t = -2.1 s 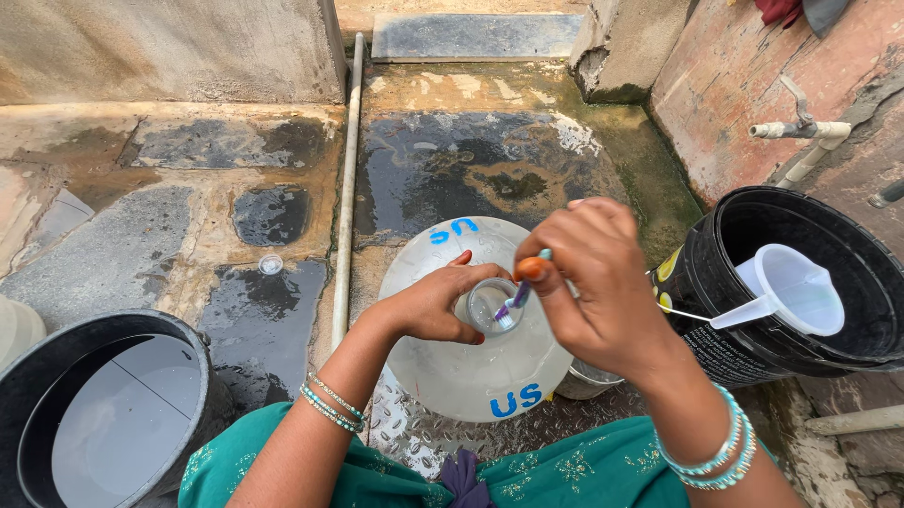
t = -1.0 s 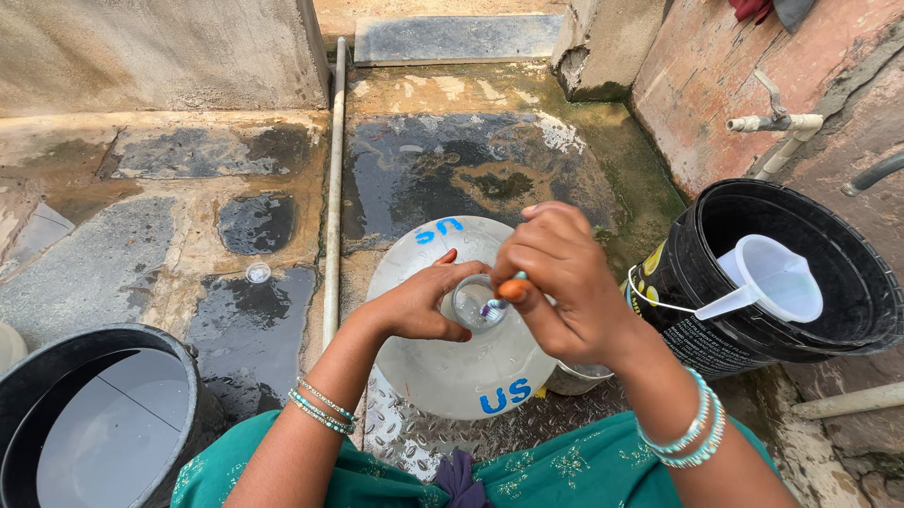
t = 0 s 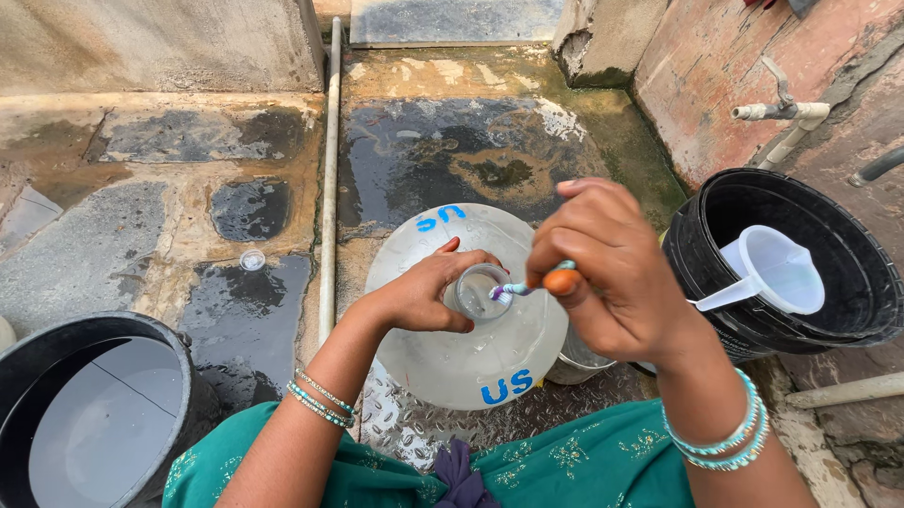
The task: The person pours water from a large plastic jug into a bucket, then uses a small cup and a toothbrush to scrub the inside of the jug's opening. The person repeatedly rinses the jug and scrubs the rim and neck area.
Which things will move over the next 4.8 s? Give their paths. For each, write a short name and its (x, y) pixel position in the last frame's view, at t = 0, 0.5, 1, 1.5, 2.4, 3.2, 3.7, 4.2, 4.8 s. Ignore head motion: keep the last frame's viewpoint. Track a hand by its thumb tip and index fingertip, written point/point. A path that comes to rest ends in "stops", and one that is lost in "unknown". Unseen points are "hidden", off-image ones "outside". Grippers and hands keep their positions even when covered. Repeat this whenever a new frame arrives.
purple and teal toothbrush: (527, 285) (520, 285) (458, 286) (511, 248) (508, 242) (500, 263) (534, 257) (535, 256) (534, 242)
left hand: (466, 330)/(498, 278) (466, 332)/(500, 278) (478, 331)/(492, 295) (485, 316)/(504, 248) (504, 295)/(482, 233) (473, 312)/(499, 249) (472, 313)/(498, 257) (476, 316)/(501, 262) (487, 319)/(496, 224)
right hand: (557, 284)/(554, 281) (516, 278)/(533, 279) (452, 291)/(460, 275) (530, 205)/(510, 227) (531, 206)/(512, 229) (513, 237)/(500, 250) (573, 224)/(558, 238) (558, 219)/(545, 237) (561, 203)/(549, 225)

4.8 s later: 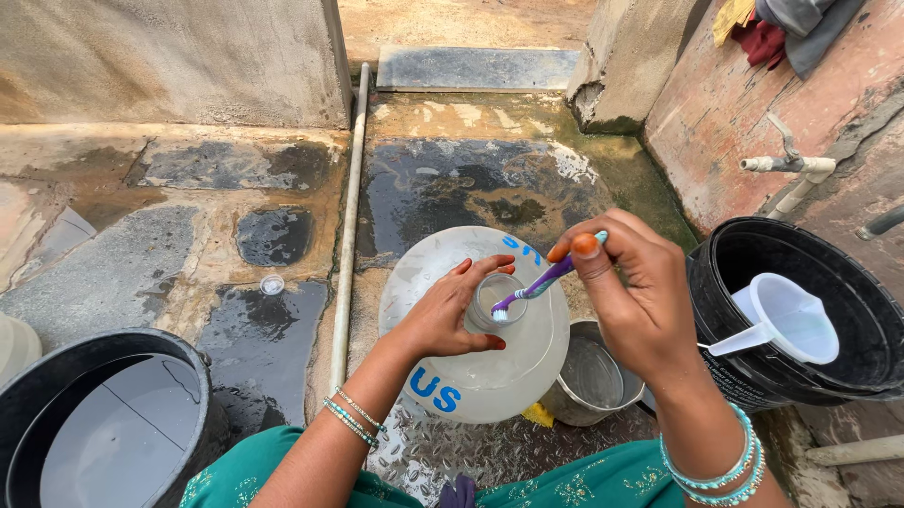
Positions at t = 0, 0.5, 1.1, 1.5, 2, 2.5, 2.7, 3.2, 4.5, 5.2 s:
large translucent plastic water jug with blue letters: (475, 325) (474, 323) (483, 324) (474, 327) (485, 328) (487, 325) (490, 324) (481, 325) (501, 331) (493, 323)
purple and teal toothbrush: (548, 278) (556, 283) (523, 288) (547, 307) (559, 309) (562, 307) (520, 292) (517, 293) (525, 299) (535, 281)
left hand: (500, 350)/(511, 258) (508, 341)/(510, 260) (502, 320)/(506, 271) (506, 347)/(507, 285) (507, 356)/(518, 291) (506, 355)/(516, 295) (518, 336)/(505, 281) (501, 349)/(509, 283) (517, 356)/(533, 279) (500, 347)/(527, 280)
right hand: (574, 243)/(562, 262) (576, 244)/(565, 258) (526, 261)/(527, 266) (568, 294)/(568, 302) (579, 277)/(572, 295) (569, 297)/(572, 305) (510, 289)/(518, 286) (536, 268)/(521, 279) (521, 265)/(526, 281) (548, 235)/(542, 260)

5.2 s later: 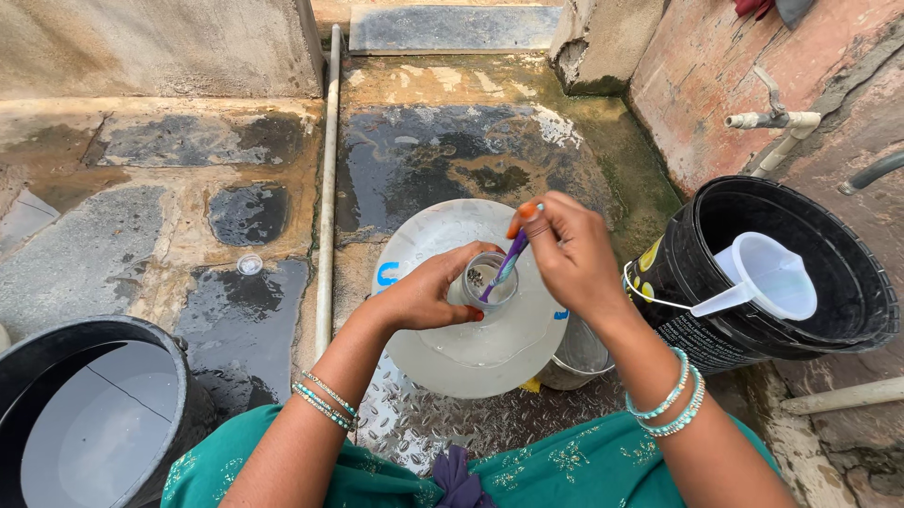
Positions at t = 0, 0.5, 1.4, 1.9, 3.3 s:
purple and teal toothbrush: (511, 255) (503, 274) (496, 287) (506, 296) (525, 283)
left hand: (479, 323)/(505, 254) (478, 323)/(503, 260) (480, 333)/(508, 274) stops
right hand: (523, 206)/(518, 233) (497, 235)/(502, 252) (492, 274)/(499, 275) (504, 284)/(515, 282) (527, 271)/(532, 275)

